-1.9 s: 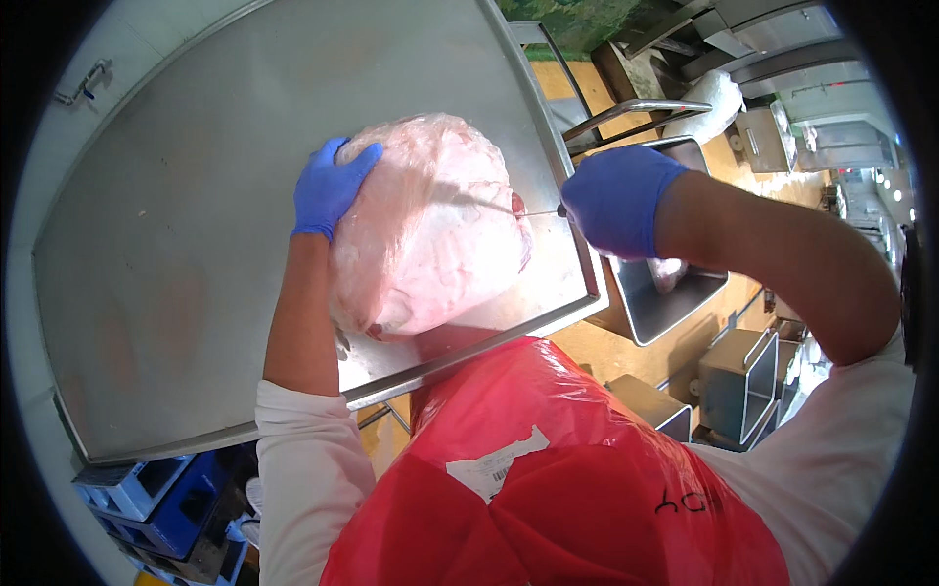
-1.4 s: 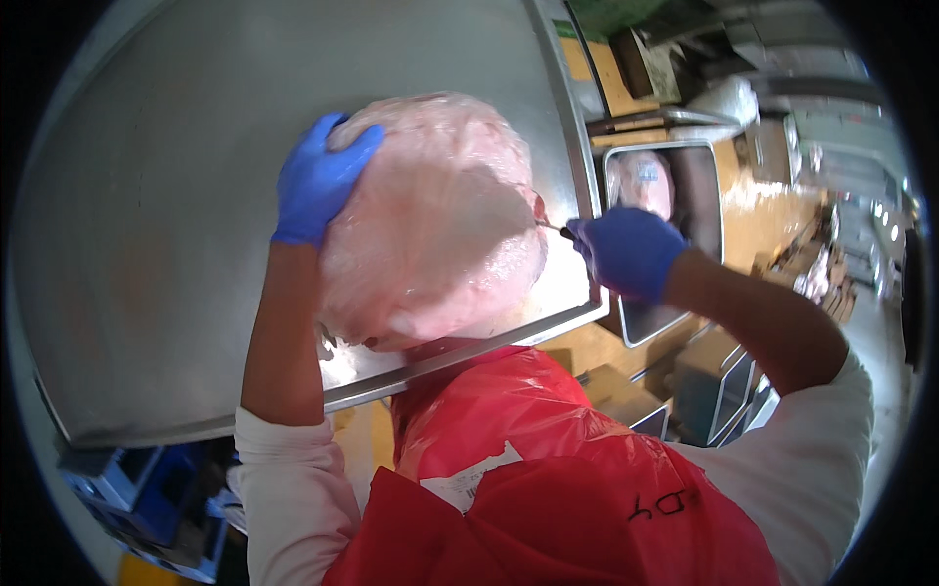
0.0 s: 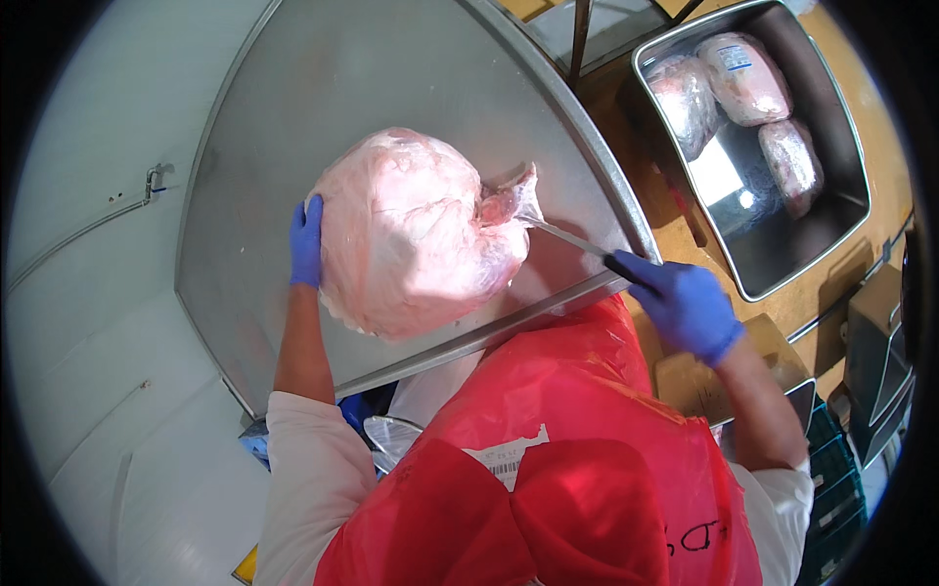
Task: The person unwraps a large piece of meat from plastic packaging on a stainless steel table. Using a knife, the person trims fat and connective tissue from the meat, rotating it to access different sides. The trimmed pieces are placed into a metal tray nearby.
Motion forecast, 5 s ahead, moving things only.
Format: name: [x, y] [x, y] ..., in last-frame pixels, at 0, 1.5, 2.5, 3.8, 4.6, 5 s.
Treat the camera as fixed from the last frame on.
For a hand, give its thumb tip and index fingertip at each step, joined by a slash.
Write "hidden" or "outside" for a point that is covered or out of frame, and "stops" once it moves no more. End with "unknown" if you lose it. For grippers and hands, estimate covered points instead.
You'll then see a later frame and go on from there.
large pink piece of meat: [411, 231] [415, 226] [416, 228] [432, 204] [433, 218] [431, 219]
black-handled butcher knife: [594, 251] [549, 273] [501, 204] [547, 263] [528, 204] [551, 143]
left hand: [315, 199]/[321, 200] [321, 217]/[330, 212] [336, 223]/[328, 211] [353, 181]/[345, 174] [349, 200]/[339, 186] [342, 204]/[337, 188]
right hand: [634, 289]/[617, 257] [567, 331]/[568, 288] [534, 190]/[544, 199] [569, 300]/[566, 267] [564, 214]/[561, 196] [594, 107]/[578, 111]

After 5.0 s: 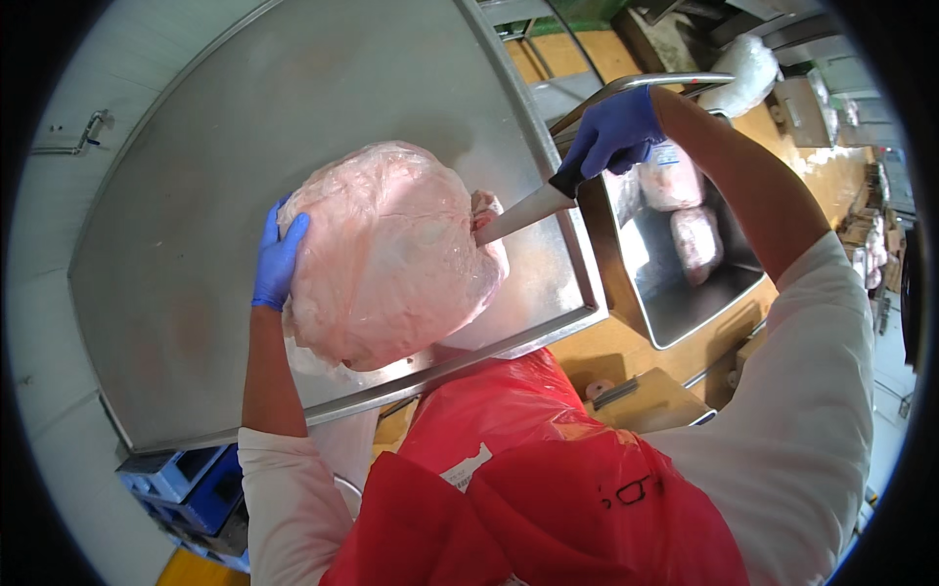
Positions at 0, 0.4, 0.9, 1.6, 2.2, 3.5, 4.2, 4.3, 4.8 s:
large pink piece of meat: [389, 253] [366, 261] [363, 253] [378, 255] [382, 262] [377, 269] [382, 273] stops
black-handled butcher knife: [544, 201] [550, 236] [556, 324] [524, 302] [556, 245] [539, 357] [504, 307] [512, 288] [532, 243]
left hand: [303, 215]/[295, 197] [274, 212]/[275, 212] [273, 205]/[284, 202] [297, 218]/[286, 209] [293, 232]/[288, 219] [297, 251]/[268, 228] [313, 263]/[282, 235] [316, 266]/[284, 238] [278, 271]/[267, 257]
right hand: [594, 178]/[571, 179] [593, 219]/[584, 224] [605, 365]/[592, 333] [565, 315]/[555, 295] [602, 221]/[603, 224] [597, 387]/[583, 368] [561, 335]/[541, 317] [571, 304]/[561, 293] [571, 237]/[545, 219]

